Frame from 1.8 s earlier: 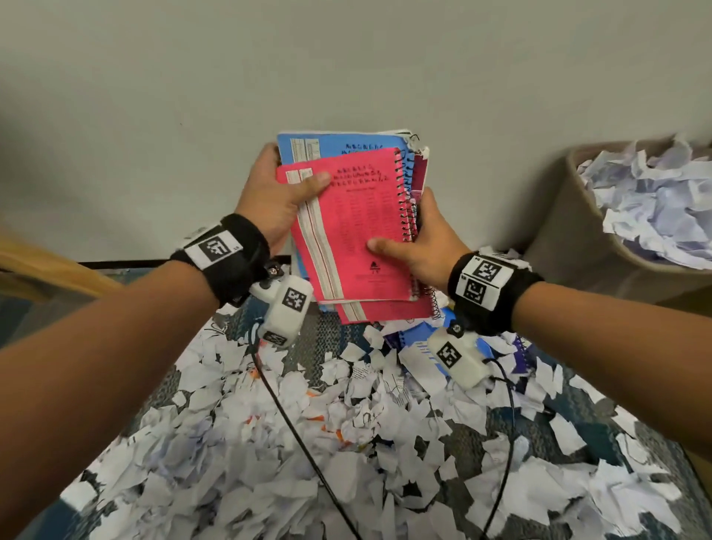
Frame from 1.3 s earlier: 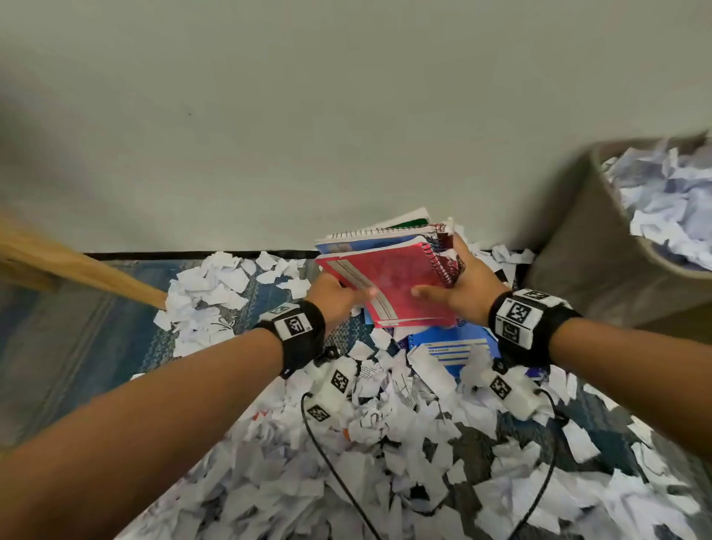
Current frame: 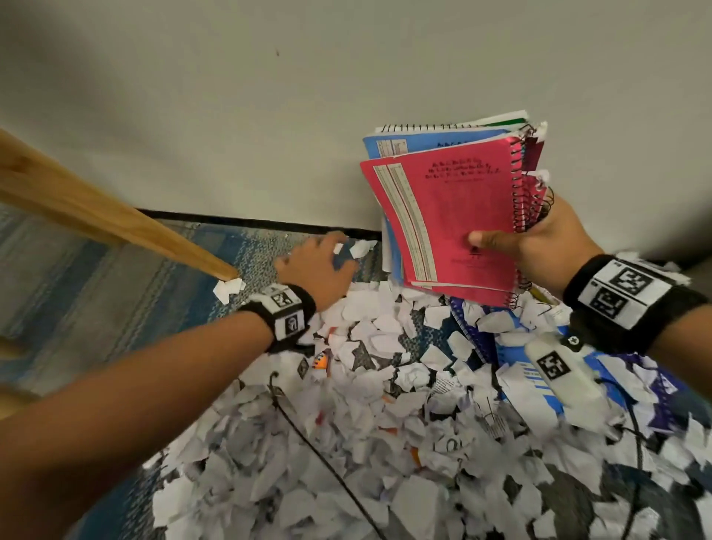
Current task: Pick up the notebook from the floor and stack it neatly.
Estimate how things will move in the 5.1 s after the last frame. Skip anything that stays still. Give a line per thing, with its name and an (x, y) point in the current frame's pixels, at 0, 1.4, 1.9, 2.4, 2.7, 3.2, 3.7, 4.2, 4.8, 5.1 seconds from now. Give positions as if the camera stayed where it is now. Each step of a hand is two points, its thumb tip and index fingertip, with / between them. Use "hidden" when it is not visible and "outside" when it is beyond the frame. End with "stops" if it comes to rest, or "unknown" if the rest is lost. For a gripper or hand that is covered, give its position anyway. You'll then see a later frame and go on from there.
stack of spiral notebooks with pink cover: (456, 212) (514, 211) (549, 216) (557, 208) (536, 207) (595, 215) (569, 214) (461, 186) (297, 254) (294, 262)
pile of shredded white paper: (356, 429) (385, 416) (414, 431) (421, 432) (408, 428) (436, 441) (440, 423) (398, 423) (373, 410) (384, 405)
left hand: (352, 260)/(344, 237) (358, 245)/(329, 241) (450, 304)/(435, 310) (443, 328)/(437, 301) (404, 274)/(390, 257) (460, 345)/(468, 310) (428, 288)/(454, 256) (369, 289)/(358, 255) (347, 335)/(338, 311) (400, 355)/(397, 328)
right hand: (470, 238)/(479, 196) (536, 238)/(551, 186) (574, 245)/(591, 187) (582, 236)/(611, 175) (561, 236)/(591, 174) (616, 243)/(645, 184) (596, 247)/(621, 185) (485, 218)/(501, 153) (318, 243)/(290, 215) (307, 249)/(277, 231)

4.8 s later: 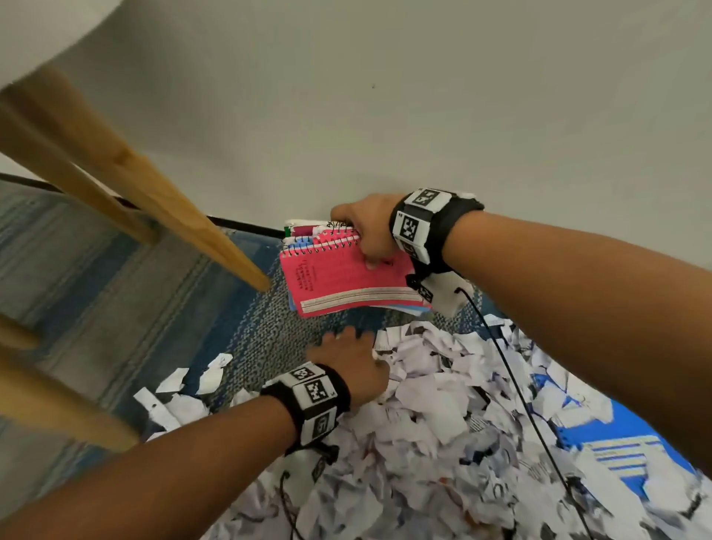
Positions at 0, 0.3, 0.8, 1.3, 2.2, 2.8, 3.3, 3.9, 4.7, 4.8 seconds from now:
stack of spiral notebooks with pink cover: (347, 273) (340, 281) (345, 287) (348, 293) stops
pile of shredded white paper: (417, 440) (432, 441) (453, 446) (427, 475) (368, 509) outside (381, 515) (439, 527) outside outside
left hand: (387, 359)/(373, 333) (439, 385)/(431, 357) (446, 387)/(438, 359) (423, 389)/(407, 344) (197, 352)/(166, 348) (359, 453)/(346, 406) (266, 362)/(241, 346) (370, 439)/(355, 429) (548, 406)/(535, 343) (536, 402)/(510, 329)
right hand: (371, 264)/(344, 235) (357, 270)/(326, 248) (375, 261)/(359, 222) (504, 393)/(491, 356) (441, 440)/(418, 385) (443, 456)/(429, 398) (455, 464)/(441, 403) (537, 471)/(515, 415) (659, 469)/(653, 473) (651, 452)/(649, 465)

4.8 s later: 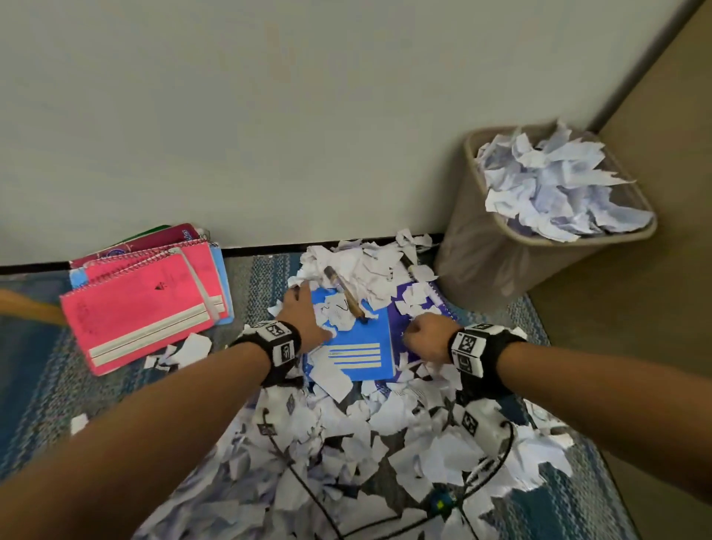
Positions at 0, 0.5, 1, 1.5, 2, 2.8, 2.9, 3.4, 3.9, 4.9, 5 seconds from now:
blue spiral notebook: (356, 334) (399, 357) (414, 363) (415, 362) (414, 363) (379, 316) (373, 292) (364, 267) (339, 267) (280, 260) (276, 259)
purple spiral notebook: hidden hidden (341, 303) (341, 303) (341, 303) (306, 316) (312, 293) (289, 263) (279, 257) (233, 211) (227, 210)
pile of shredded white paper: (306, 457) (301, 442) (299, 444) (307, 452) (289, 456) (258, 459) stops
left hand: (332, 334)/(307, 284) (314, 332)/(305, 335) (342, 322)/(342, 320) (342, 313)/(337, 307) (313, 353)/(319, 356) (335, 283)/(339, 277) (335, 264)/(339, 266) (283, 278)/(292, 245) (319, 251)/(320, 247) (266, 243)/(258, 228) (262, 243)/(253, 228)
right hand: (402, 338)/(409, 348) (413, 336)/(411, 330) (410, 333)/(428, 322) (415, 329)/(431, 320) (414, 330)/(428, 337) (404, 293)/(399, 283) (403, 271)/(408, 265) (392, 265)/(374, 246) (369, 240)/(372, 243) (371, 357)/(392, 345) (370, 342)/(403, 338)

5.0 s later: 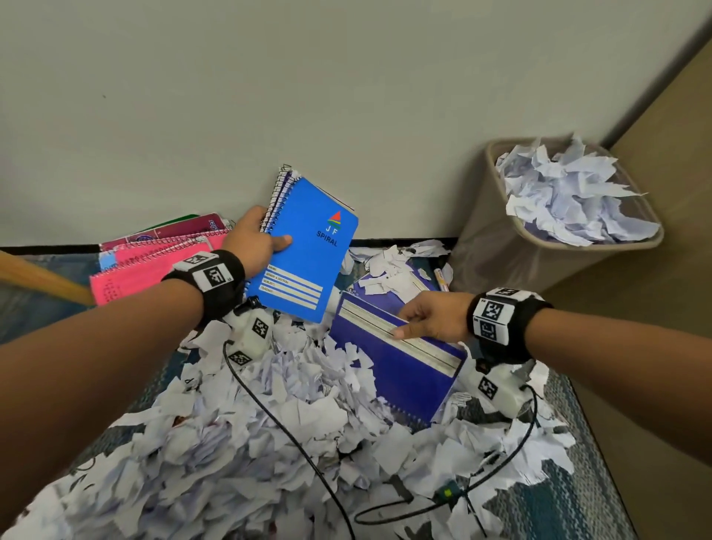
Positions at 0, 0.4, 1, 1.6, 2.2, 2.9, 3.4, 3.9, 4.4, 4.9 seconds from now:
blue spiral notebook: (305, 249) (289, 255) (288, 267) (283, 236) (287, 233) (268, 210) hidden hidden hidden hidden
purple spiral notebook: (276, 198) (257, 204) hidden hidden hidden hidden hidden hidden hidden hidden
purple spiral notebook: (395, 356) (389, 274) (344, 285) (305, 274) (304, 275) (265, 256) (289, 239) (157, 203) (191, 258) (187, 261)
purple spiral notebook: (395, 289) (395, 289) (395, 289) (403, 312) (404, 318) (327, 275) (245, 288) (113, 248) (161, 313) (162, 314)
pile of shredded white paper: (273, 445) (273, 445) (273, 445) (273, 445) (273, 445) (273, 445) (273, 445) (252, 417) (223, 428) (229, 436)
left hand: (289, 235)/(281, 221) (273, 236)/(260, 223) (320, 240)/(318, 249) (297, 266)/(284, 236) (297, 264)/(284, 236) (290, 231)/(287, 230) (245, 281)/(251, 236) (108, 243)/(108, 198) (149, 304)/(122, 251) (177, 322)/(184, 269)
right hand: (388, 334)/(419, 332) (421, 258)/(412, 251) (372, 315)/(373, 294) (417, 324)/(428, 293) (420, 322)/(418, 304) (380, 273)/(347, 249) (370, 305)/(340, 264) (348, 321)/(331, 301) (241, 356)/(231, 313) (256, 384)/(247, 349)

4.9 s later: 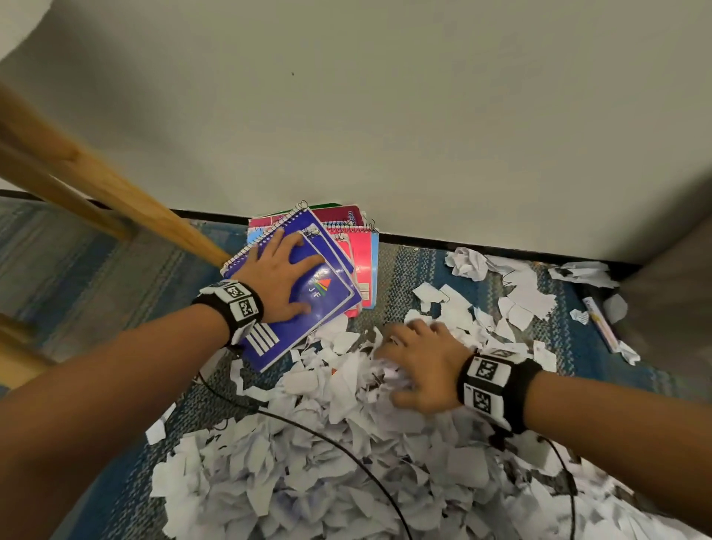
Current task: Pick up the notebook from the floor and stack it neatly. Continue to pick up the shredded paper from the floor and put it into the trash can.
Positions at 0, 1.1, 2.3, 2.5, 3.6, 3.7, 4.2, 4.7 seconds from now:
white marker with black cap: (601, 324) (601, 324) hidden hidden hidden hidden (578, 359) (488, 259)
pile of shredded white paper: (356, 445) (346, 470) (471, 430) (471, 421) (482, 451) (481, 454) (459, 449) (449, 439)
left hand: (307, 307)/(319, 255) (297, 314)/(330, 261) (477, 342)/(502, 335) (486, 294)/(504, 305) (494, 356)/(504, 327) (495, 367)/(505, 345) (460, 344)/(470, 317) (456, 316)/(444, 287)
right hand: (386, 396)/(373, 351) (280, 447)/(255, 418) (539, 301)/(557, 274) (513, 334)/(522, 292) (572, 377)/(541, 354) (583, 395)/(551, 367) (584, 385)/(581, 361) (509, 275)/(501, 245)

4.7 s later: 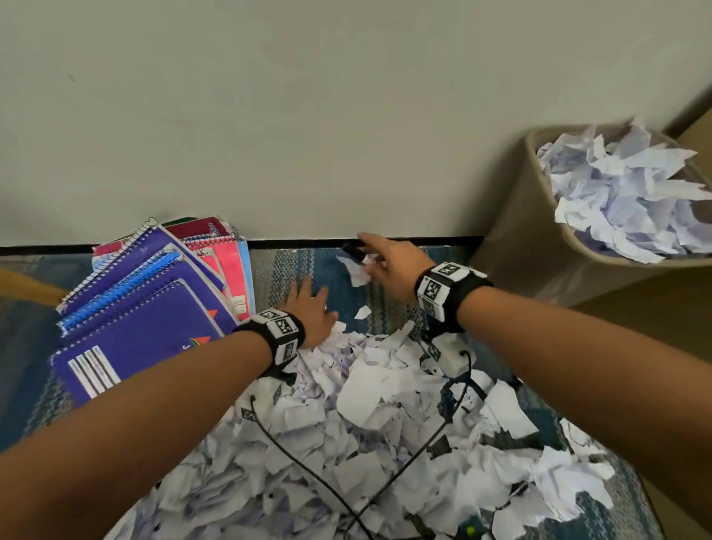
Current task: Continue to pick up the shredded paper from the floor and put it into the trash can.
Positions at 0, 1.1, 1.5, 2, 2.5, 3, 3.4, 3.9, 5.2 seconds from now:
white marker with black cap: (358, 252) (349, 271) stops
yellow marker: hidden hidden hidden hidden hidden (380, 407) (365, 372) (304, 276) (304, 276)
pile of shredded white paper: (334, 434) (331, 451) (284, 507) (280, 517) (285, 505) (271, 519) (278, 523) (278, 523) (272, 526)
left hand: (334, 312)/(324, 285) (368, 314)/(369, 306) (314, 431)/(329, 389) (254, 429)/(253, 399) (242, 430)/(267, 406) (310, 375)/(316, 365) (355, 359)/(351, 350) (265, 317)/(264, 325) (247, 432)/(239, 398)
right hand: (368, 264)/(360, 237) (434, 343)/(430, 313) (391, 454)/(360, 408) (393, 441)/(373, 405) (362, 416)/(382, 409) (364, 429)/(373, 422) (365, 422)/(379, 407) (393, 414)/(398, 405) (379, 476)/(355, 444)

